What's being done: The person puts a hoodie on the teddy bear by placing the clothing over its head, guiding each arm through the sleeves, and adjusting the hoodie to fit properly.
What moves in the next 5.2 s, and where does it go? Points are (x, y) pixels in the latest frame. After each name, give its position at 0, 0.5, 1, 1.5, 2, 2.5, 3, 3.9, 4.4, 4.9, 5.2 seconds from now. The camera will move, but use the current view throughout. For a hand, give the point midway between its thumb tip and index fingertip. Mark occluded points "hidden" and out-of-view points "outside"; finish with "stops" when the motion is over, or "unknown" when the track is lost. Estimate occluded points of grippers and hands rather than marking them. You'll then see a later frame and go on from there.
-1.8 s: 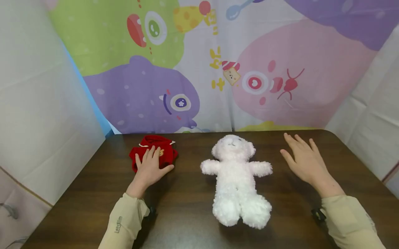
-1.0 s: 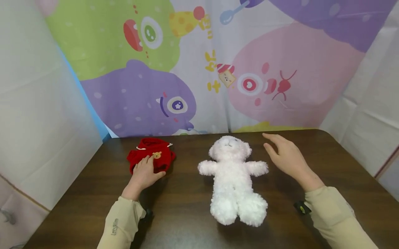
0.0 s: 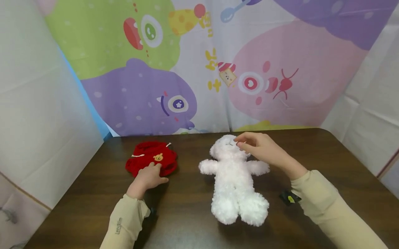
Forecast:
small red hoodie: (152, 156) (155, 159) (161, 156) (180, 149) (191, 153) (198, 144) (202, 151) (213, 154) (216, 165) (217, 165) (221, 159)
left hand: (164, 171) (166, 175) (168, 162) (171, 148) (186, 148) (197, 154) (190, 152) (193, 157) (197, 162) (197, 164) (197, 156)
right hand: (232, 143) (217, 149) (207, 151) (194, 153) (192, 148) (198, 136) (207, 143) (220, 141) (223, 144) (227, 145) (235, 144)

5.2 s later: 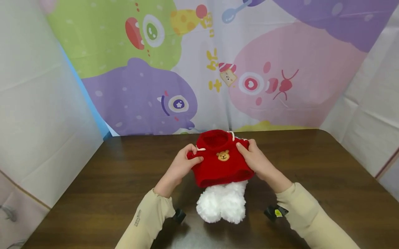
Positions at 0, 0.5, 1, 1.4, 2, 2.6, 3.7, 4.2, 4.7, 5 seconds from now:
small red hoodie: (221, 159) (229, 154) (229, 157) (231, 157) (232, 159) (231, 162) (228, 160) stops
left hand: (197, 156) (207, 151) (207, 150) (207, 148) (206, 154) (203, 158) (200, 149) (200, 146) (204, 171) (203, 165)
right hand: (235, 144) (243, 143) (243, 148) (247, 148) (249, 151) (246, 155) (237, 138) (246, 147) (243, 169) (243, 173)

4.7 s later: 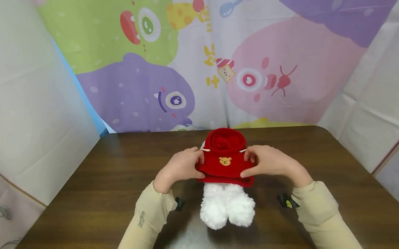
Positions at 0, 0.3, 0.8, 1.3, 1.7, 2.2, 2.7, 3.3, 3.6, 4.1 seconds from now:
small red hoodie: (225, 158) (226, 157) (226, 151) (228, 146) (227, 137) (223, 120) (219, 115) (219, 130) stops
left hand: (201, 168) (201, 162) (203, 153) (206, 143) (203, 131) (199, 113) (200, 115) (203, 135) stops
right hand: (240, 166) (241, 170) (241, 149) (239, 138) (238, 126) (237, 115) (235, 113) (233, 130) (232, 137) (234, 143)

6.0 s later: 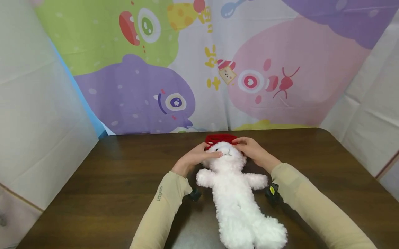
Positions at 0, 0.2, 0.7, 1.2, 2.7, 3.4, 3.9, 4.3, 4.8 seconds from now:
white teddy bear: (233, 192) (233, 192) (233, 192) (233, 192) (235, 193) (221, 192) (226, 193) (222, 190) (223, 189)
left hand: (213, 148) (213, 147) (215, 150) (213, 153) (205, 157) (203, 157) (207, 160) (204, 156) (209, 152)
right hand: (229, 143) (230, 143) (226, 148) (227, 151) (235, 156) (229, 154) (233, 156) (230, 154) (229, 155)

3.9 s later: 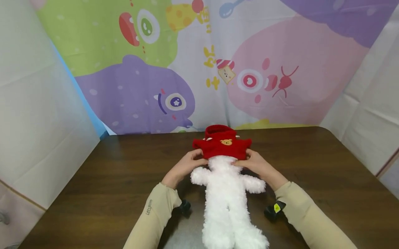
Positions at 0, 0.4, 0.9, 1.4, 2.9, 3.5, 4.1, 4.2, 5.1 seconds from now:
small red hoodie: (223, 145) (219, 143) (219, 141) (215, 140) (222, 137) (218, 140) (216, 142) (216, 144) (222, 147)
white teddy bear: (226, 192) (222, 189) (223, 188) (222, 186) (231, 184) (227, 183) (227, 184) (227, 184) (225, 186)
left hand: (207, 159) (204, 155) (208, 151) (207, 149) (212, 159) (212, 157) (213, 158) (213, 158) (211, 150)
right hand: (233, 155) (229, 153) (229, 154) (228, 159) (228, 156) (230, 153) (223, 147) (223, 151) (222, 161)

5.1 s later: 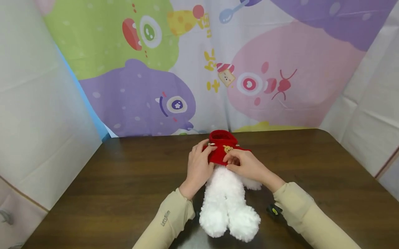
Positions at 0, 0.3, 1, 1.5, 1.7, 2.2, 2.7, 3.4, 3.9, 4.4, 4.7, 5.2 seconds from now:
left hand: (212, 152) (208, 155) (207, 162) (210, 163) (209, 159) (206, 155) (206, 151) (202, 151) (212, 152) (216, 153) (210, 151) (205, 147)
right hand: (223, 163) (227, 155) (226, 157) (228, 165) (227, 163) (229, 156) (229, 151) (230, 148) (233, 145) (230, 146) (231, 147) (228, 153)

